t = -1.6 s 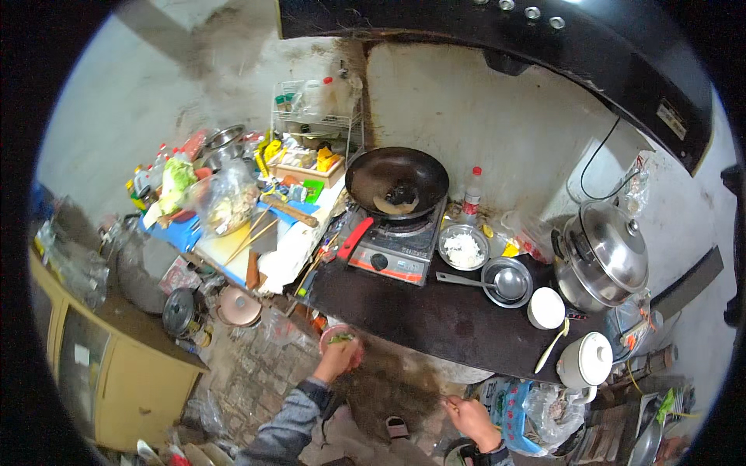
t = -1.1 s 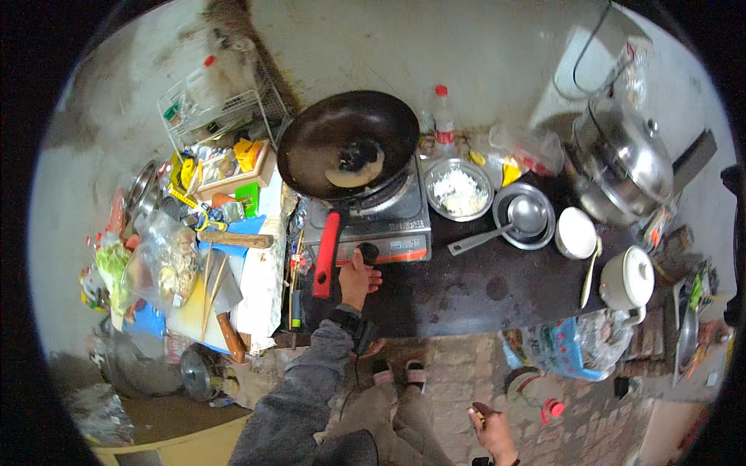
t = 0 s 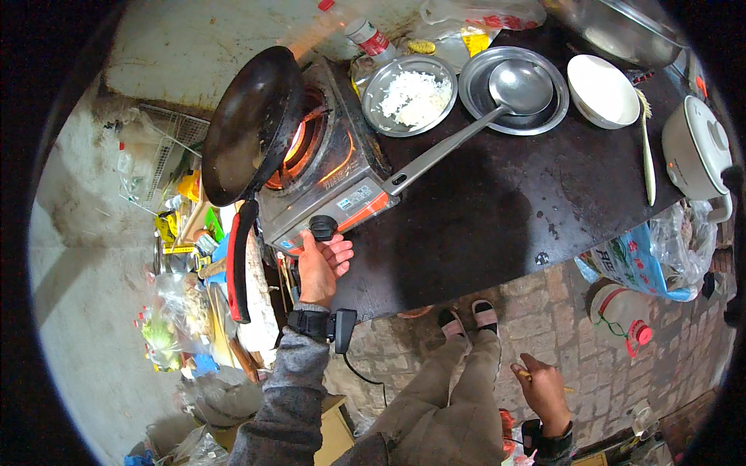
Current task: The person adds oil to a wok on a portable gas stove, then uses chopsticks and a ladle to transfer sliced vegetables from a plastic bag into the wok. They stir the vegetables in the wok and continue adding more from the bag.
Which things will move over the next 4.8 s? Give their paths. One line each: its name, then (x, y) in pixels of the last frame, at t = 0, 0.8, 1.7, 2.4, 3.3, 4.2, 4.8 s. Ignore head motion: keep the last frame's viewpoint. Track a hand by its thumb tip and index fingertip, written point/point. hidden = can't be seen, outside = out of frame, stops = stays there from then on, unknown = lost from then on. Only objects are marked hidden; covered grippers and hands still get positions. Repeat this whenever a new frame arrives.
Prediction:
black wok with red handle: (251, 128) (251, 128) (251, 128) (252, 128) (238, 132) (109, 245) (114, 248)
pair of wooden chopsticks: (532, 377) (313, 289) hidden (287, 267) hidden hidden hidden
glass oil dispenser bottle with spout: (131, 132) (131, 132) (125, 124) (84, 163) (117, 147) hidden hidden
left hand: (302, 230)/(339, 239) (125, 332)/(141, 336) (155, 106)/(141, 123) (100, 147)/(100, 151) (129, 172)/(132, 174) (158, 269)/(161, 269) (164, 258)/(168, 259)
right hand: (515, 370)/(524, 359) (278, 294)/(298, 277) (253, 277)/(268, 273) (269, 271)/(280, 270) (242, 264)/(251, 275) (119, 388)/(121, 392) (100, 360)/(104, 350)

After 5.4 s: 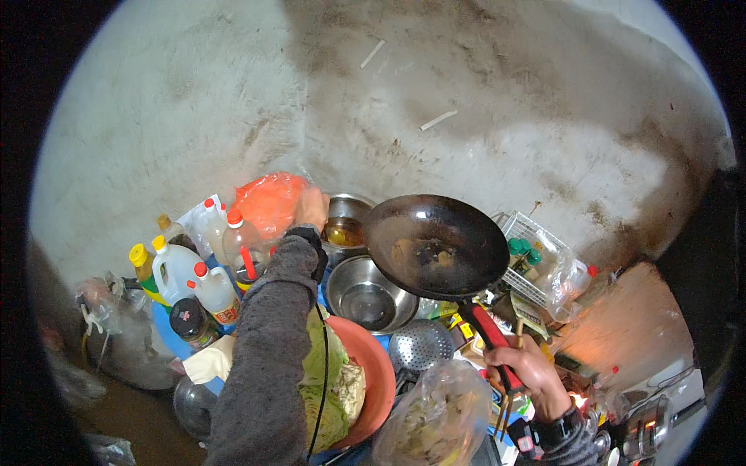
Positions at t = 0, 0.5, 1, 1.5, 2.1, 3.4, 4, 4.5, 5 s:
black wok with red handle: (436, 247) (420, 240) (410, 237) (406, 233) (426, 234) (592, 411) (584, 394) stops
pair of wooden chopsticks: (511, 384) (485, 360) (480, 348) (482, 348) (510, 352) outside outside outside outside
small steel oil ladle: (339, 233) (336, 212) (354, 173) (392, 187) (365, 169) hidden hidden hidden hidden
left hand: (325, 198)/(321, 206) (322, 176)/(316, 180) (310, 136)/(314, 143) (357, 180)/(357, 175) (304, 156)/(312, 165) (306, 202)/(299, 183) outside/(482, 448) outside/(448, 461) outside
right hand: (490, 358)/(489, 361) (457, 338)/(460, 342) (452, 326)/(455, 333) (454, 327)/(456, 334) (484, 344)/(484, 347) outside (568, 462)/outside outside outside

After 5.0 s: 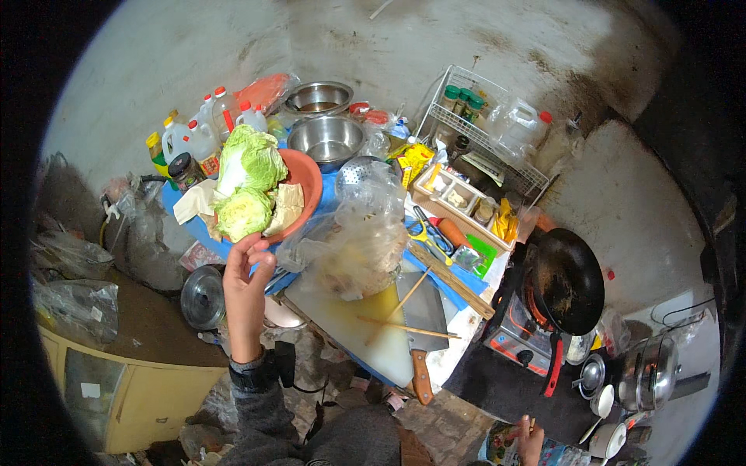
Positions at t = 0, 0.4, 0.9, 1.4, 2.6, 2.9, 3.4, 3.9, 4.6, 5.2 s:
clear plastic bag of sliced vegetables: (356, 242) (357, 248) (370, 259) (372, 254) (375, 254) (375, 235) (458, 328) outside (541, 414) (541, 411)
pair of wooden chopsticks: (530, 429) (514, 377) (459, 281) (434, 263) (459, 261) (482, 249) (606, 408) outside (550, 463) (558, 458)
left hand: (274, 258)/(261, 236) (366, 315)/(366, 291) (357, 318)/(347, 302) (350, 236)/(348, 231) (295, 236)/(305, 239) (290, 184)/(304, 181) (384, 196)/(414, 176) (565, 431)/(559, 436) (538, 394)/(539, 398) (524, 399)/(523, 397)
right hand: (524, 417)/(517, 430) (496, 368)/(495, 373) (407, 261)/(417, 252) (409, 236)/(409, 239) (453, 215)/(451, 220) (476, 212)/(474, 220) (590, 397)/(577, 407) outside (564, 445)/(560, 447) (554, 445)/(562, 436)

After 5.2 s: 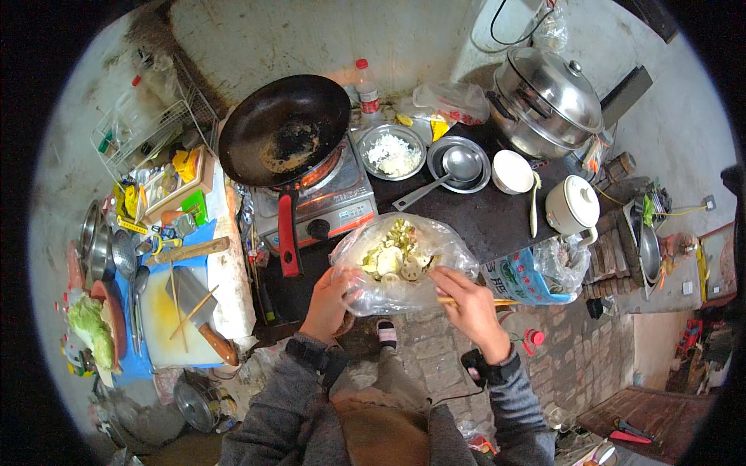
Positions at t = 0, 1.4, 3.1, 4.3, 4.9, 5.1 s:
large long-handled steel ladle: (451, 171) (451, 171) (419, 269) (429, 279) (422, 282) (413, 276)
pair of wooden chopsticks: (476, 302) (488, 273) (524, 351) (476, 355) (485, 342) (474, 339)
left hand: (347, 274)/(352, 271) (359, 295)/(361, 298) (367, 312)/(371, 310) (382, 319)/(373, 299) (389, 309)/(383, 289) (380, 313)/(376, 293)
right hand: (452, 291)/(450, 273) (474, 225)/(468, 237) (491, 349)/(490, 333) (466, 358)/(464, 351) (465, 352)/(458, 350) (459, 349)/(449, 347)

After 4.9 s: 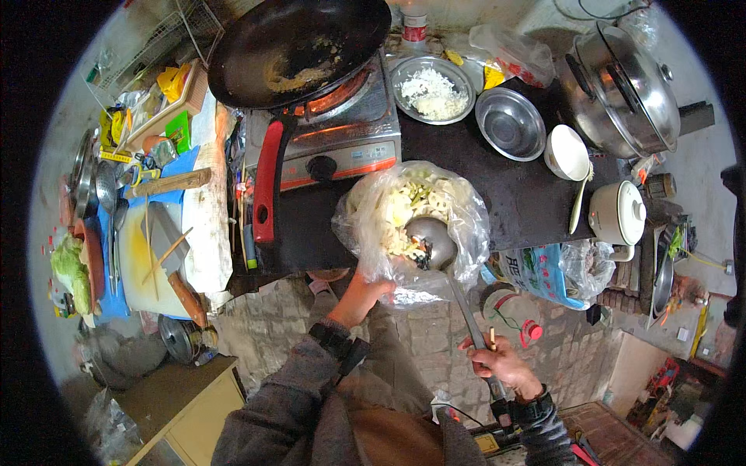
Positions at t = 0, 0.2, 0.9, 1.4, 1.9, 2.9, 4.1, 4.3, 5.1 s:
large long-handled steel ladle: (438, 256) (430, 248) (415, 263) (420, 251) (408, 178) (404, 101) (409, 246) (394, 253) (415, 234)
pair of wooden chopsticks: (493, 347) (483, 343) (480, 382) (486, 382) (515, 382) (527, 308) (445, 380) (430, 358) (491, 372)
left hand: (392, 282)/(389, 254) (381, 282)/(380, 255) (369, 285)/(376, 258) (362, 275)/(368, 254) (352, 254)/(358, 242) (347, 245)/(353, 236) (346, 259)/(351, 243) (354, 257)/(359, 241) (340, 250)/(349, 237)
right hand: (469, 353)/(460, 348) (463, 350)/(452, 344) (468, 360)/(452, 362) (476, 357)/(461, 361) (523, 340)/(498, 343) (491, 297)/(473, 281) (430, 355)/(419, 348) (414, 355)/(406, 350) (484, 344)/(468, 347)

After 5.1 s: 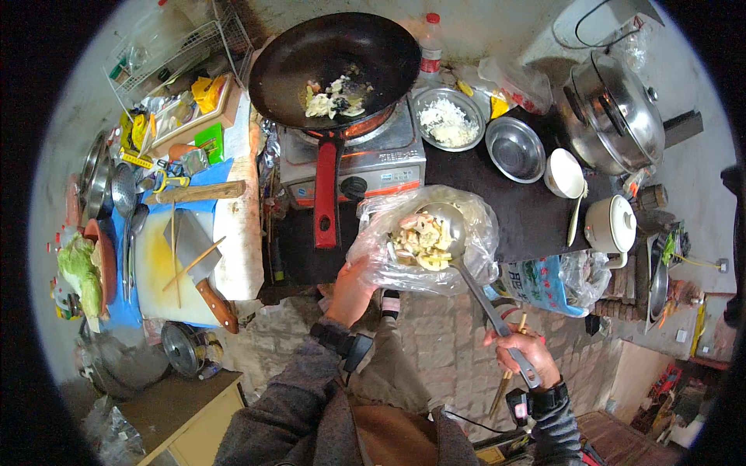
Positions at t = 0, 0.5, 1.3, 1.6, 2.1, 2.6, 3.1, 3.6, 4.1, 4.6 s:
large long-handled steel ladle: (443, 246) (387, 84) (459, 186) (448, 249) (415, 220) (442, 251) (440, 258) (428, 258) (444, 232) (436, 234)
pair of wooden chopsticks: (509, 363) (493, 267) (524, 334) (465, 359) (455, 351) (495, 382) (495, 380) (485, 350) (482, 331) (457, 340)
left hand: (370, 262)/(377, 250) (378, 255)/(385, 249) (367, 253)/(376, 248) (356, 250)/(362, 246) (345, 241)/(347, 231) (355, 252)/(361, 244) (384, 285)/(386, 271) (383, 279)/(387, 263) (378, 251)/(374, 227) (380, 245)/(380, 229)
right hand: (503, 338)/(488, 343) (483, 185)/(461, 195) (501, 328)/(490, 313) (457, 357)/(461, 347) (428, 337)/(437, 325) (463, 371)/(473, 349) (465, 360)/(472, 348) (466, 347)/(455, 345) (462, 327)/(454, 329) (440, 334)/(434, 336)

